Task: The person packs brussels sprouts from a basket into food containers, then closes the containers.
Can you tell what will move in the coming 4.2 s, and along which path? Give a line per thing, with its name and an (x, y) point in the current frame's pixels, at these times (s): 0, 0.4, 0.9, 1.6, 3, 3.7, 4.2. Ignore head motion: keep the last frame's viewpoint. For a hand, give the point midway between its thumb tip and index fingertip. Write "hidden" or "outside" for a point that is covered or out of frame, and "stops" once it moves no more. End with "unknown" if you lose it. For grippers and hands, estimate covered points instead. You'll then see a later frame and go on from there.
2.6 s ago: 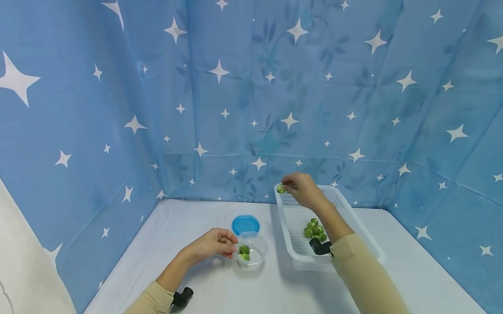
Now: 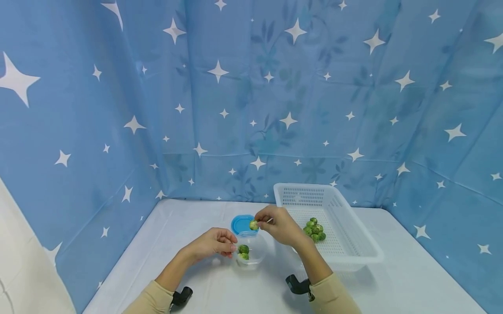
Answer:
pale green brussels sprout: (254, 225) (253, 228) (252, 235) (252, 247) (253, 255) stops
right hand: (259, 224) (258, 226) (256, 233) (254, 245) (255, 254) stops

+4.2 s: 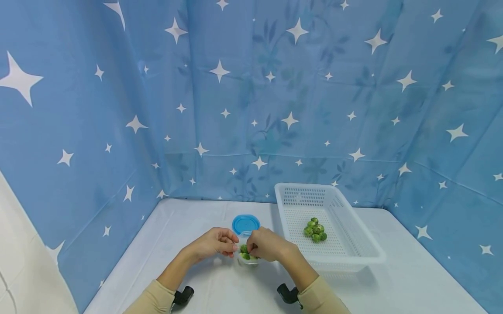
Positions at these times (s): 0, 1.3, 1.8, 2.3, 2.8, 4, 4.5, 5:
right hand: (255, 256) (254, 230) (269, 210) (288, 198) (298, 193) (300, 204) (301, 215) (304, 223)

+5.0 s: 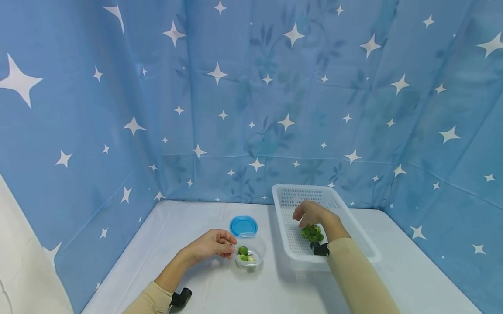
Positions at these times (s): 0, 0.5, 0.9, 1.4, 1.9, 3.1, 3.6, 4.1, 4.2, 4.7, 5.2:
light green brussels sprout: (306, 233) (306, 233) (306, 233) (305, 233) (304, 233) (295, 219) (288, 207) (273, 202) (271, 203) (260, 209) (255, 222)
right hand: (301, 224) (303, 229) (305, 232) (307, 234) (308, 235) (295, 220) (288, 207) (275, 203) (273, 203) (263, 209) (257, 223)

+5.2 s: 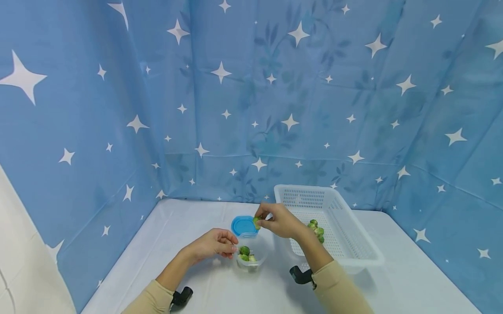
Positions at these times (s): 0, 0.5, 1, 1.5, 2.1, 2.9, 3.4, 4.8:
light green brussels sprout: (257, 222) (257, 229) (256, 234) (256, 238) (257, 243) (256, 250) stops
right hand: (259, 223) (258, 230) (258, 234) (258, 238) (258, 243) (256, 250) stops

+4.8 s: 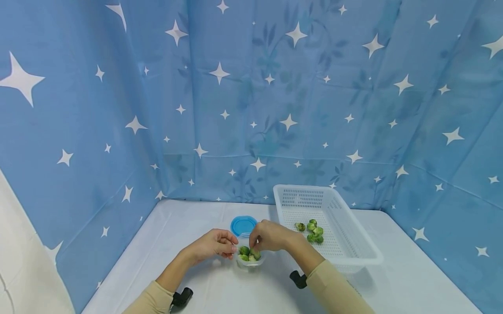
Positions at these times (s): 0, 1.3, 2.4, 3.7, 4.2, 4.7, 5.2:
right hand: (255, 251) (260, 213) (287, 196) (295, 209) (297, 217) (301, 227) (304, 231)

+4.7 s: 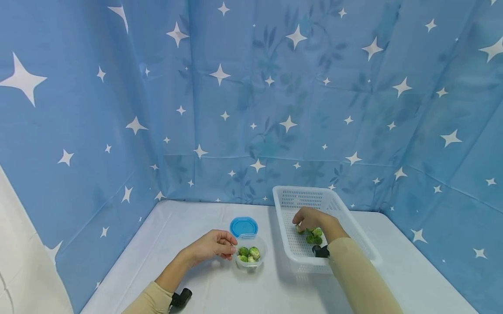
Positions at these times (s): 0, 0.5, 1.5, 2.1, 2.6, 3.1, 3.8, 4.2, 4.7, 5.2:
small dark green brussels sprout: (299, 229) (302, 233) (301, 231) (292, 213) (284, 202) (275, 197) (262, 203) (258, 208) (255, 215) (255, 228)
right hand: (300, 228) (303, 232) (301, 229) (292, 210) (286, 200) (277, 195) (265, 200) (260, 205) (257, 212) (256, 225)

